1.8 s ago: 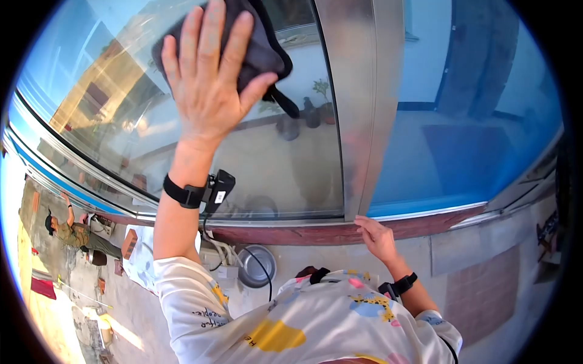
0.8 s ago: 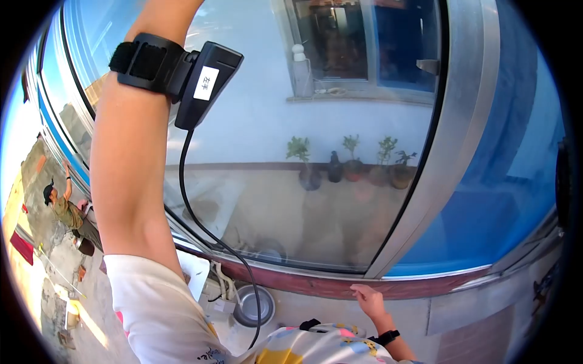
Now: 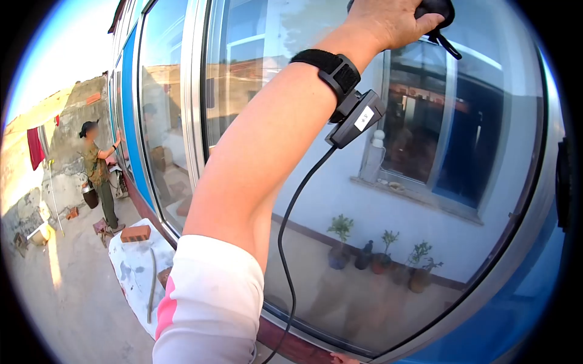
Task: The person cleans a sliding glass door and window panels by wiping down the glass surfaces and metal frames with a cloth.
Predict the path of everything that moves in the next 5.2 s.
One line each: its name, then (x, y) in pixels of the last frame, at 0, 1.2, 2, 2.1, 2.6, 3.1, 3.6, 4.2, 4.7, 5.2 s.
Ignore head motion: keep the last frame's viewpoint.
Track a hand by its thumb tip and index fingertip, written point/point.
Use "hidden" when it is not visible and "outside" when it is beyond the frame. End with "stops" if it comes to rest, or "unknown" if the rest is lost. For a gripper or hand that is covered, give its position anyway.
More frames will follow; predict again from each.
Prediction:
gray and pink cleaning cloth: (426, 11) hidden (227, 132) (224, 174) (243, 272) (262, 294) (344, 340) outside (369, 346) (385, 289)

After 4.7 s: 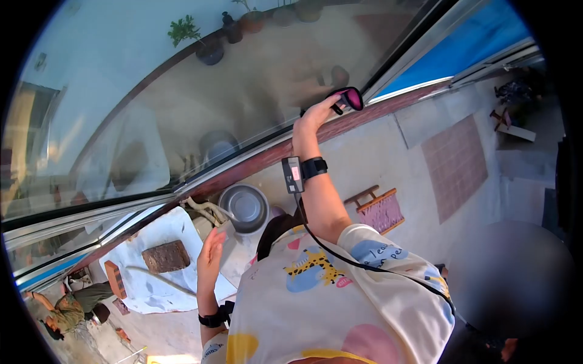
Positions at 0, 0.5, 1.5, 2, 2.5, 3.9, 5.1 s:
gray and pink cleaning cloth: (343, 100) (333, 5) (349, 69) (351, 85) hidden outside hidden
left hand: (219, 250)/(215, 233) (204, 263)/(199, 248) (236, 256)/(228, 244) (248, 246)/(240, 232) (251, 230)/(242, 214) (242, 234)/(235, 217) unknown
right hand: (325, 101)/(332, 107) outside unknown

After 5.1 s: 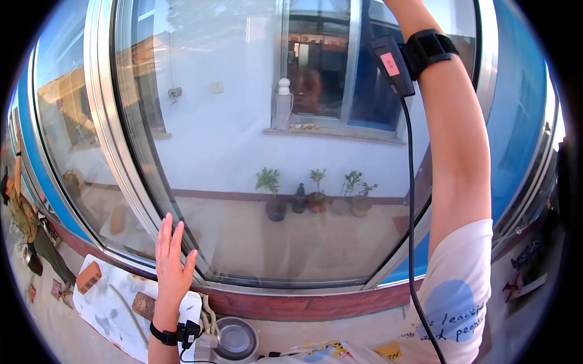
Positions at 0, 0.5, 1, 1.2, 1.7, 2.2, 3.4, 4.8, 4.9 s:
gray and pink cleaning cloth: hidden (249, 227) outside (185, 118) (147, 21) (123, 8) (226, 273) (221, 289) (217, 292)

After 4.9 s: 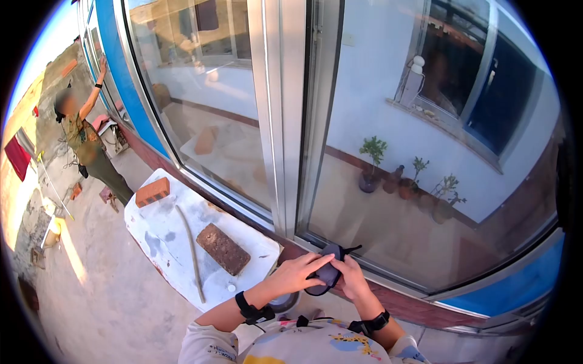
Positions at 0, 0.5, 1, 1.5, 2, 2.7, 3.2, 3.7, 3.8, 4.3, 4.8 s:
gray and pink cleaning cloth: (326, 268) (214, 45) outside (285, 128) (283, 199) (293, 244) (370, 275) (434, 306) (434, 315) (422, 312) (433, 300)
left hand: (320, 287)/(331, 262) (217, 43)/(210, 30) outside outside (303, 210)/(297, 202) (288, 229)/(296, 228) (374, 266)/(380, 262) (430, 298)/(436, 299) (437, 313)/(435, 308) (388, 321)/(390, 307) (342, 315)/(337, 303)
right hand: (333, 263)/(330, 261) (371, 276)/(366, 276) (369, 283)/(365, 281) (368, 274)/(363, 274) (342, 288)/(339, 288) (370, 333)/(365, 332) (419, 338)/(415, 336) (440, 343)/(434, 340) (444, 338)/(437, 335) (432, 309)/(427, 304) (438, 301)/(437, 295)

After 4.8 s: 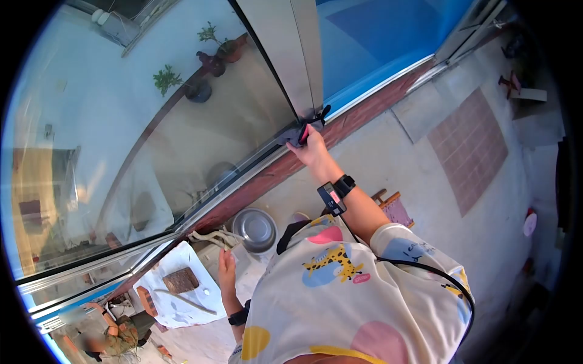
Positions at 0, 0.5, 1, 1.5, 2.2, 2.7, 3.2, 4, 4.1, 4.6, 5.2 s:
gray and pink cleaning cloth: (301, 133) (309, 136) (295, 117) (267, 58) hidden hidden hidden hidden hidden hidden hidden
left hand: (230, 256)/(223, 248) (237, 250)/(229, 241) (241, 248)/(231, 238) (243, 252)/(235, 242) (241, 241)/(230, 230) (236, 227)/(227, 215) (238, 213)/(231, 199) (317, 17)/outside (315, 11)/outside (317, 11)/outside outside
right hand: (308, 127)/(300, 123) (316, 123)/(308, 126) (302, 111)/(295, 110) (275, 35)/(266, 38) unknown

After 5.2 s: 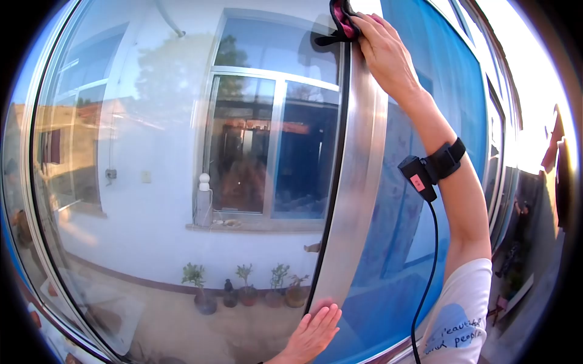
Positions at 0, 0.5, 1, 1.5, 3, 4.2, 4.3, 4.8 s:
gray and pink cleaning cloth: (346, 18) (344, 193) (321, 308) (338, 231) (293, 355) outside stops
left hand: (337, 329)/(336, 308) (332, 322)/(338, 303) outside/(313, 359) outside/(216, 361) outside outside outside outside
right hand: (364, 28)/(354, 11) (363, 1)/outside (316, 332)/(309, 327) (344, 242)/(339, 219) (295, 348)/(301, 339) outside stops

